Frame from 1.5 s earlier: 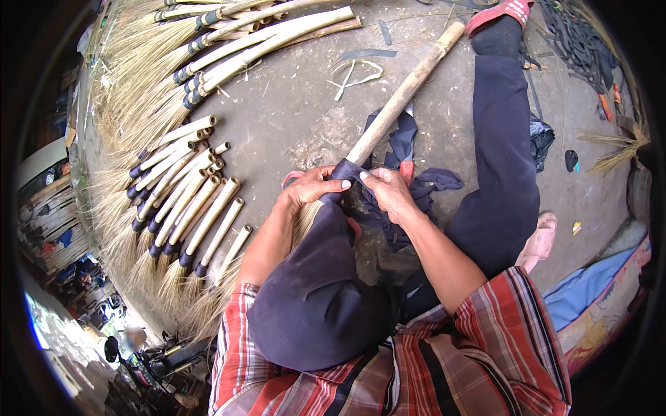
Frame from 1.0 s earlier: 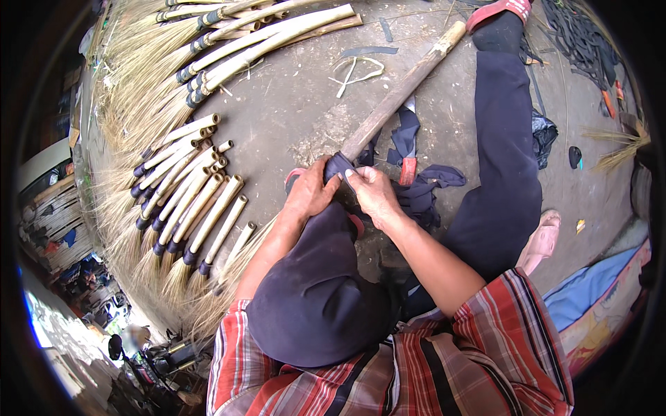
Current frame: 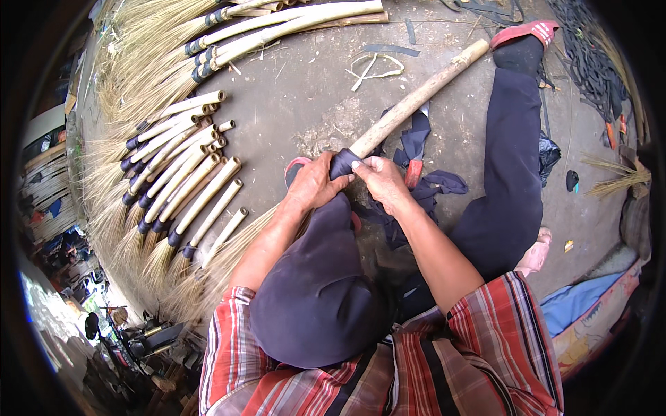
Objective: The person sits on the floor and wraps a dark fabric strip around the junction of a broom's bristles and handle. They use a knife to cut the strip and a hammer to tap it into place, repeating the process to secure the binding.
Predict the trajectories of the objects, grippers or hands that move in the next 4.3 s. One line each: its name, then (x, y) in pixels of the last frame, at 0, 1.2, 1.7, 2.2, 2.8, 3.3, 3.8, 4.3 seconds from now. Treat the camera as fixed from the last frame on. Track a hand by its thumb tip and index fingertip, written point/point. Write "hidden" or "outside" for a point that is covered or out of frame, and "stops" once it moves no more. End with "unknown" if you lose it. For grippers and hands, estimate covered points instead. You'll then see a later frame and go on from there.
dark fabric strip: (344, 163) (342, 156) (337, 156) (339, 155) (348, 152) (346, 151) (359, 152) (358, 147)
long knife with red handle: (416, 161) (416, 161) (416, 161) (416, 161) (416, 161) (416, 161) (417, 150) (412, 141)
left hand: (351, 181)/(332, 158) (346, 163)/(330, 150) (340, 162)/(325, 149) (343, 161)/(327, 147) (350, 158)/(334, 146) (351, 158)/(340, 144) (353, 156)/(349, 149) (353, 153)/(349, 148)
right hand: (353, 164)/(352, 172) (456, 138)/(456, 130) (526, 154)/(527, 154) (529, 152)/(530, 153) (375, 147)/(379, 146) (358, 150)/(364, 145) (412, 160)/(437, 155) (405, 161)/(416, 158)

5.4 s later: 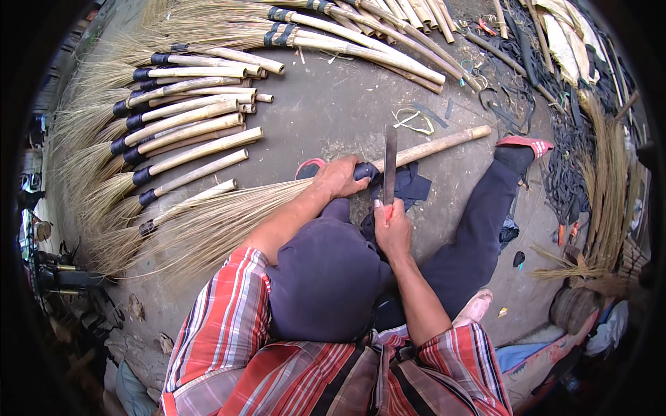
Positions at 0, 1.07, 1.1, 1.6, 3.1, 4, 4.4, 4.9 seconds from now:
grass broom with bamboo handle: (367, 170) (367, 169) (367, 170) (363, 160) (359, 165) (353, 171) (352, 164) (351, 165)
dark fabric strip: (365, 172) (361, 171) (362, 171) (355, 161) (354, 169) (351, 172) (349, 166) (349, 167)
long knife with red handle: (389, 182) (375, 183) (379, 181) (442, 198) stops
black-handled scissors: hidden hidden hidden hidden (392, 218) (384, 176) (444, 186) (447, 189)
left hand: (366, 182)/(357, 165) (365, 181)/(355, 165) (365, 181)/(355, 165) (355, 167)/(347, 151) (345, 159)/(346, 169) (347, 198)/(362, 194) (340, 181)/(339, 154) (337, 175)/(341, 158)
right hand: (376, 203)/(388, 209) (375, 207)/(386, 211) (373, 208)/(385, 212) (430, 199)/(442, 197) (399, 224)/(383, 232) (381, 182)/(380, 191) (432, 190)/(444, 189) (346, 174)/(343, 180)

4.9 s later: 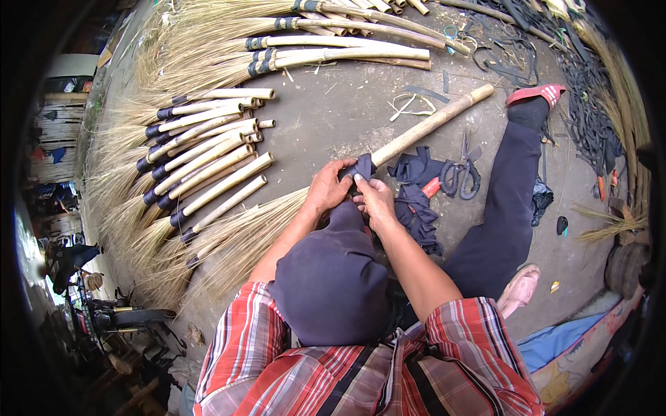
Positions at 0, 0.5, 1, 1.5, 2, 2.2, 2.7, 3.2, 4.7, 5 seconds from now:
grass broom with bamboo handle: (361, 166) (368, 171) (371, 171) (372, 173) (371, 172) (369, 173) (369, 173) (377, 175) stops
dark fabric strip: (360, 168) (372, 170) (372, 172) (372, 174) (371, 173) (375, 171) (374, 171) (381, 176) (371, 173) (373, 172)
left hand: (349, 179)/(350, 162) (360, 193)/(350, 167) (367, 195)/(357, 166) (367, 192)/(357, 175) (370, 193)/(355, 169) (367, 195)/(353, 172) (370, 189)/(356, 166) (377, 197)/(362, 179) (379, 178)/(363, 172) (380, 176)/(363, 170)
right hand: (357, 176)/(358, 183) (401, 180)/(400, 186) (406, 175)/(403, 180) (411, 167)/(391, 174) (391, 171)/(390, 173) (396, 176)/(398, 182) (393, 176)/(391, 184) (398, 197)/(396, 205) (382, 176)/(380, 182) (397, 170)/(396, 174)

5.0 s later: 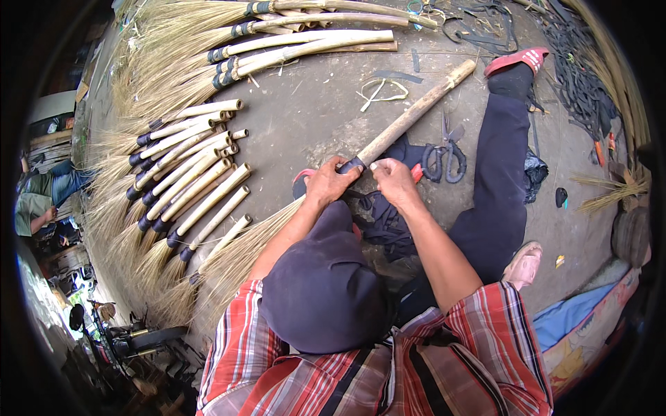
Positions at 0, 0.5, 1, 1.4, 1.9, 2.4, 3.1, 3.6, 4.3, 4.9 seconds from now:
long knife with red handle: (423, 167) (423, 167) (423, 167) (423, 167) (423, 167) (423, 167) (438, 158) (360, 158) (364, 150) (362, 157)
left hand: (359, 171)/(342, 165) (355, 167)/(340, 162) (353, 166)/(337, 158) (354, 162)/(339, 153) (359, 161)/(343, 151) (356, 159)/(351, 153) (353, 159)/(348, 156) (352, 157)/(346, 155) (357, 164)/(338, 146) (355, 171)/(341, 158)
right hand: (374, 162)/(375, 166) (523, 173)/(524, 175) (529, 170)/(533, 172) (469, 153)/(468, 147) (363, 153)/(363, 144) (363, 153)/(364, 147) (416, 166)/(438, 169) (366, 190)/(381, 185) (369, 184)/(383, 182) (370, 191)/(385, 190)

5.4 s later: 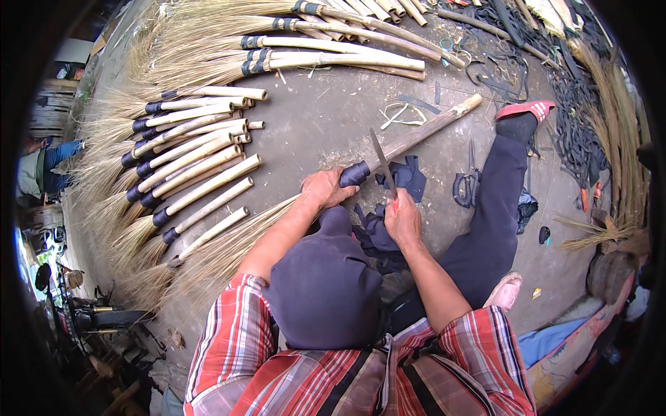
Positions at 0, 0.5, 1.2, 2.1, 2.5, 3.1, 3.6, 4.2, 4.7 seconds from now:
grass broom with bamboo handle: (356, 174) (356, 174) (354, 174) (354, 172) (355, 169) (363, 168) (360, 164) (355, 156) (357, 153)
dark fabric strip: (355, 174) (354, 175) (354, 174) (354, 172) (355, 169) (363, 168) (360, 164) (355, 156) (359, 152)
long knife with red handle: (387, 174) (380, 177) (399, 178) (416, 179) (416, 179) (416, 179) (410, 173) (419, 183) (353, 177)
left hand: (352, 193)/(338, 169) (353, 195)/(338, 170) (347, 199)/(336, 170) (346, 199)/(333, 173) (343, 198)/(333, 168) (344, 184)/(344, 178) (343, 173)/(340, 173) stops
right hand: (386, 206)/(392, 197) (385, 207)/(390, 204) (389, 203)/(400, 194) (508, 204)/(508, 205) (519, 206)/(520, 209) (367, 184)/(367, 185) (377, 182)/(392, 183) (402, 188)/(414, 192) (354, 202)/(369, 203)

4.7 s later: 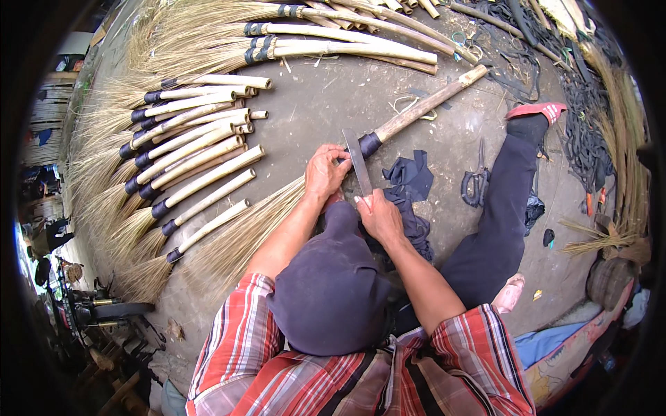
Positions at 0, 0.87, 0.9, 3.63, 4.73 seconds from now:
grass broom with bamboo handle: (364, 147) (352, 154) (352, 155) (121, 213) (121, 213)
dark fabric strip: (366, 146) (351, 156) (351, 156) (121, 213) (121, 213)
long knife with red handle: (360, 172) (371, 160) (372, 162) (408, 191) (408, 191)
dark fabric strip: hidden hidden hidden (425, 195) (445, 179)
left hand: (351, 163)/(348, 157) (350, 178)/(335, 155) (350, 178)/(335, 155) (389, 128)/(386, 80) (401, 135)/(395, 105)
right hand: (360, 198)/(375, 199) (363, 196)/(377, 193) (362, 198)/(376, 195) (430, 188)/(432, 187) (469, 143)/(470, 145)

